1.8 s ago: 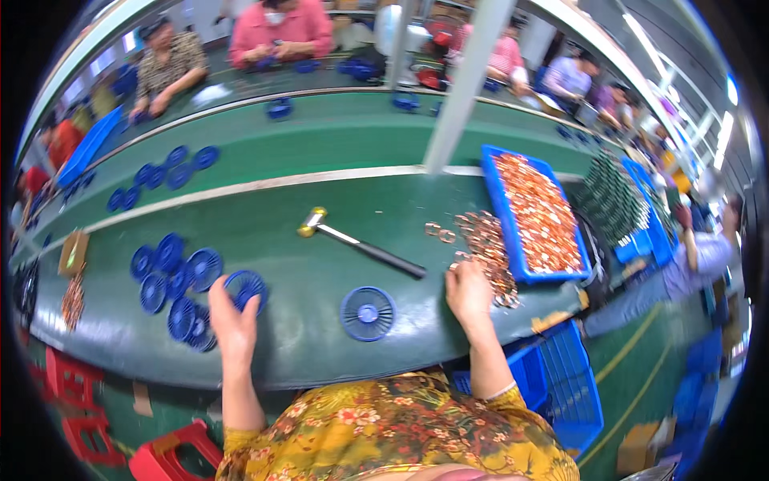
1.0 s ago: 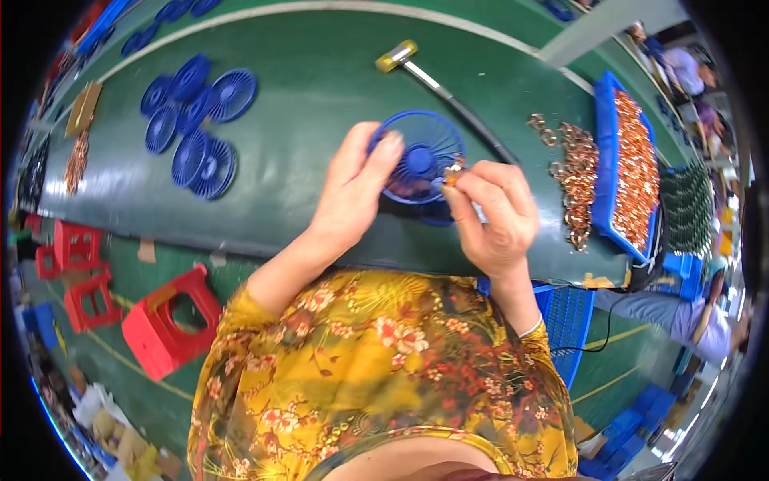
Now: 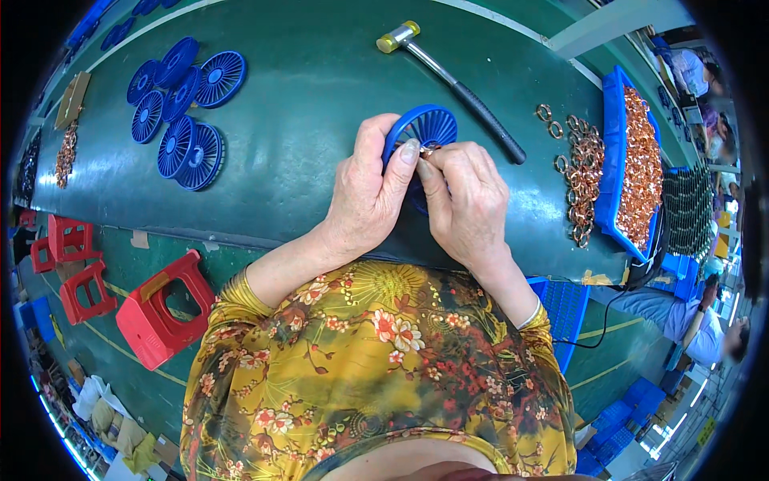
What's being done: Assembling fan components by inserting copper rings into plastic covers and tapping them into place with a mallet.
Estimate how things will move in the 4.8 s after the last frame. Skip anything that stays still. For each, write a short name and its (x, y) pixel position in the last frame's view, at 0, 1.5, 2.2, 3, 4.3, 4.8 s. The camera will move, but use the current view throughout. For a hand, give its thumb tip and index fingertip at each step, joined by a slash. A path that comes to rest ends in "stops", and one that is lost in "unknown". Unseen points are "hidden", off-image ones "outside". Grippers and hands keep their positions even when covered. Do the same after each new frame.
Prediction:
blue plastic fan cover: (422, 144) (429, 191) (437, 221) (381, 135) (373, 124) (373, 124)
blue plastic fan cover: (175, 147) (175, 147) (175, 147) (175, 147) (402, 149) (395, 146)
copper ring: hidden hidden hidden hidden (427, 170) (406, 151)
left hand: (412, 147)/(402, 123) (422, 180)/(419, 154) (436, 224)/(431, 176) (389, 171)/(388, 128) (369, 138)/(381, 126) (391, 166)/(374, 141)
right hand: (422, 166)/(432, 163) (426, 208)/(435, 173) (434, 234)/(440, 212) (550, 164)/(555, 171) (415, 191)/(435, 184) (401, 166)/(411, 161)

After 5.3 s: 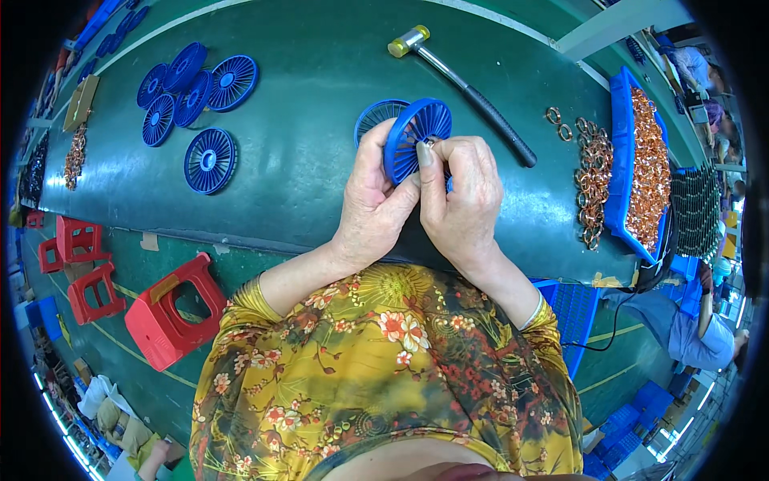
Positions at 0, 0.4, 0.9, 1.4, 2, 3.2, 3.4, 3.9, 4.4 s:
blue plastic fan cover: (418, 143) (417, 146) (411, 168) (398, 162) (330, 136) stops
blue plastic fan cover: (209, 161) (209, 161) (209, 161) (209, 161) (209, 161) (397, 136) (397, 157) (407, 178) (264, 131)
copper ring: (429, 144) (422, 150) (418, 175) (405, 167) hidden hidden hidden hidden hidden
copper ring: hidden hidden hidden hidden (543, 110) (409, 143) (400, 161) (413, 186) hidden
left hand: (422, 174)/(403, 118) (412, 177)/(399, 118) (413, 186)/(399, 136) (397, 180)/(382, 138) (270, 154)/(224, 126) (387, 161)/(375, 130) (392, 173)/(382, 118) (403, 200)/(393, 145) (280, 154)/(262, 122)
right hand: (422, 155)/(433, 154) (419, 164)/(434, 137) (427, 181)/(437, 122) (453, 149)/(469, 110) (548, 102)/(552, 108) (407, 163)/(415, 142) (408, 177)/(405, 144) (417, 188)/(429, 127) (561, 126)/(565, 133)

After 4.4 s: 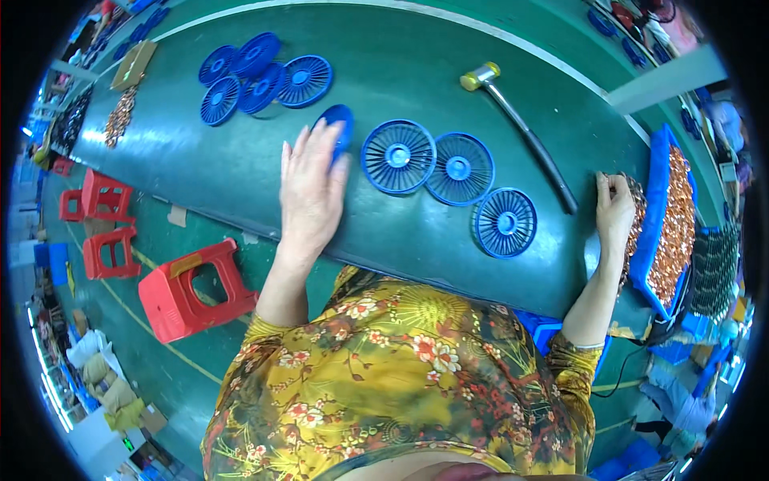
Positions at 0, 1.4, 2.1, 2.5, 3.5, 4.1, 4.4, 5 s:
blue plastic fan cover: (304, 81) (312, 155) (353, 239) (374, 281) (359, 289) (523, 268) (555, 282) (543, 248)
copper ring: hidden (609, 183) (333, 334) (199, 243) hidden hidden hidden hidden
left hand: (343, 160)/(330, 126) (286, 125)/(291, 109) (401, 299)/(419, 286) (364, 281)/(381, 268) (335, 295)/(357, 273) (513, 280)/(511, 264) (547, 298)/(540, 282) (540, 251)/(530, 247)
right hand: (601, 175)/(604, 182) (622, 182)/(614, 192) (349, 347)/(337, 338) (228, 251)/(210, 247) (414, 480)/(425, 474) (611, 171)/(616, 174) (596, 167)/(597, 172) (590, 168)/(598, 173)

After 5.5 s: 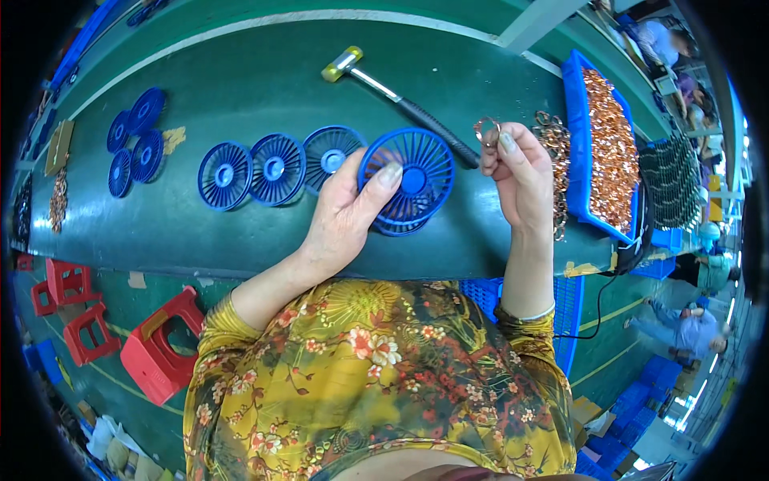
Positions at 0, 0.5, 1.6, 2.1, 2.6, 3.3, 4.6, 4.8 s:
blue plastic fan cover: (407, 178) (403, 170) (401, 169) (396, 167) (412, 232) (238, 136) (173, 159) (173, 159)
blue plastic fan cover: (147, 156) (147, 156) (147, 156) (147, 156) (147, 156) (147, 156) (291, 144) (360, 159)
copper ring: (487, 130) (412, 169) (416, 171) (407, 174) (423, 233) (248, 135) hidden hidden
copper ring: hidden hidden hidden hidden hidden hidden (448, 164) (394, 183)
left hand: (389, 167)/(400, 165) (377, 160)/(392, 149) (367, 161)/(387, 143) (384, 177)/(381, 145) (419, 247)/(420, 190) (254, 151)/(220, 130) (256, 150)/(269, 139) (318, 151)/(350, 144)
right hand: (506, 136)/(495, 136) (403, 186)/(420, 184) (405, 187)/(419, 184) (397, 190)/(410, 179) (429, 239)/(413, 204) (544, 167)/(552, 166) (434, 181)/(450, 177) (383, 201)/(402, 194)

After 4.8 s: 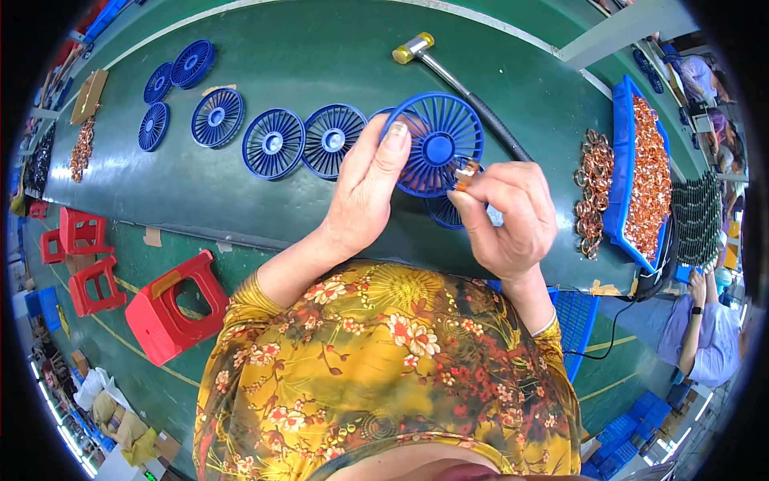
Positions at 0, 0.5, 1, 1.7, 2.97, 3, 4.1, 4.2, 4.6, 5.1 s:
yellow-faced mallet with black grip: (466, 94) (466, 94) (466, 94) (477, 101) (552, 257) (551, 258) (502, 243) (507, 258) (530, 242) (471, 202)
blue plastic fan cover: (451, 204) (451, 204) (451, 204) (451, 204) (451, 204) (451, 204) (475, 191) (498, 160) stops
blue plastic fan cover: (389, 126) (389, 126) (389, 126) (389, 126) (389, 126) (389, 126) (389, 126) (389, 126) (421, 166) (422, 164)
blue plastic fan cover: (435, 144) (435, 148) (441, 219) (516, 253) (541, 202) stops
copper ring: (465, 174) (444, 153) (453, 232) hidden hidden hidden hidden hidden hidden hidden
left hand: (394, 128)/(421, 127) (426, 154)/(419, 123) (449, 221)/(452, 176) (489, 259)/(516, 246) (527, 220)/(552, 143) (522, 221)/(552, 143) (456, 220)/(478, 115) (431, 209)/(465, 108) (410, 187)/(439, 96) (415, 193)/(420, 87)
right hand: (450, 190)/(473, 186) (436, 167)/(449, 160) (453, 229)/(441, 199) (494, 127)/(503, 116) (553, 271)/(558, 250) (552, 275)/(557, 254) (508, 263)/(512, 235) (509, 274)/(513, 244) (527, 262)/(532, 233) (482, 225)/(481, 199)

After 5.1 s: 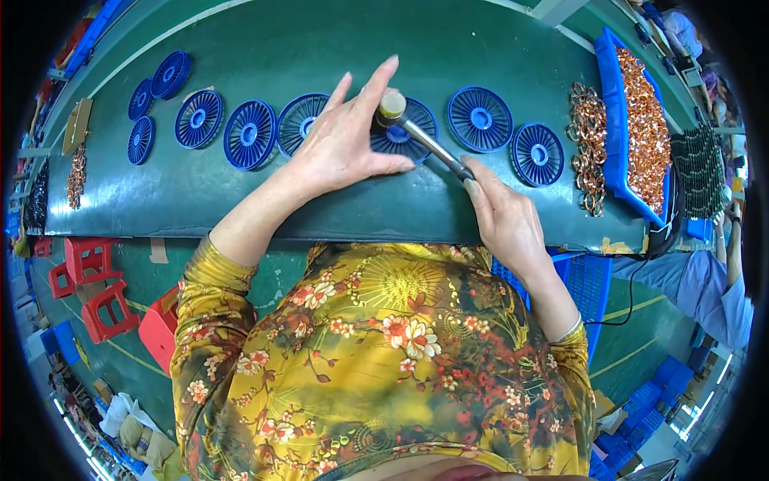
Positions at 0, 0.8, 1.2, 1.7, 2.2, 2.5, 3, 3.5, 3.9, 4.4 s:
yellow-faced mallet with black grip: (460, 170) (449, 181) (416, 194) (411, 176) (396, 178) (517, 192) outside (482, 48) (479, 74) (467, 76)
blue plastic fan cover: (479, 119) (479, 119) (479, 119) (479, 119) (479, 119) (479, 119) outside outside stops
blue plastic fan cover: (399, 132) (410, 111) stops
blue plastic fan cover: (309, 126) (340, 142) outside stops
blue plastic fan cover: (250, 133) (250, 133) (248, 137) (283, 157) (280, 156) (323, 167) outside outside stops
blue plastic fan cover: (198, 119) (198, 119) (198, 119) (198, 119) (198, 119) (198, 119) (198, 119) (198, 119) (210, 113) (233, 111)
blue plastic fan cover: (537, 154) (537, 154) (537, 154) (537, 154) (537, 154) (534, 152) outside outside stops
left hand: (400, 167)/(390, 60) (355, 175)/(319, 81) (297, 160)/(247, 83) (333, 188)/(275, 100) (332, 194)/(277, 106) (367, 224)/(364, 149) outside (362, 66)/(356, 28) (244, 121)/(212, 88) (238, 127)/(239, 83)
right hand: (474, 192)/(471, 167) (458, 200)/(447, 165) (436, 208)/(421, 182) (423, 196)/(409, 163) (406, 199)/(408, 166) (503, 192)/(524, 191) outside (471, 45)/(492, 51) (480, 71)/(494, 70) (574, 92)/(580, 97)

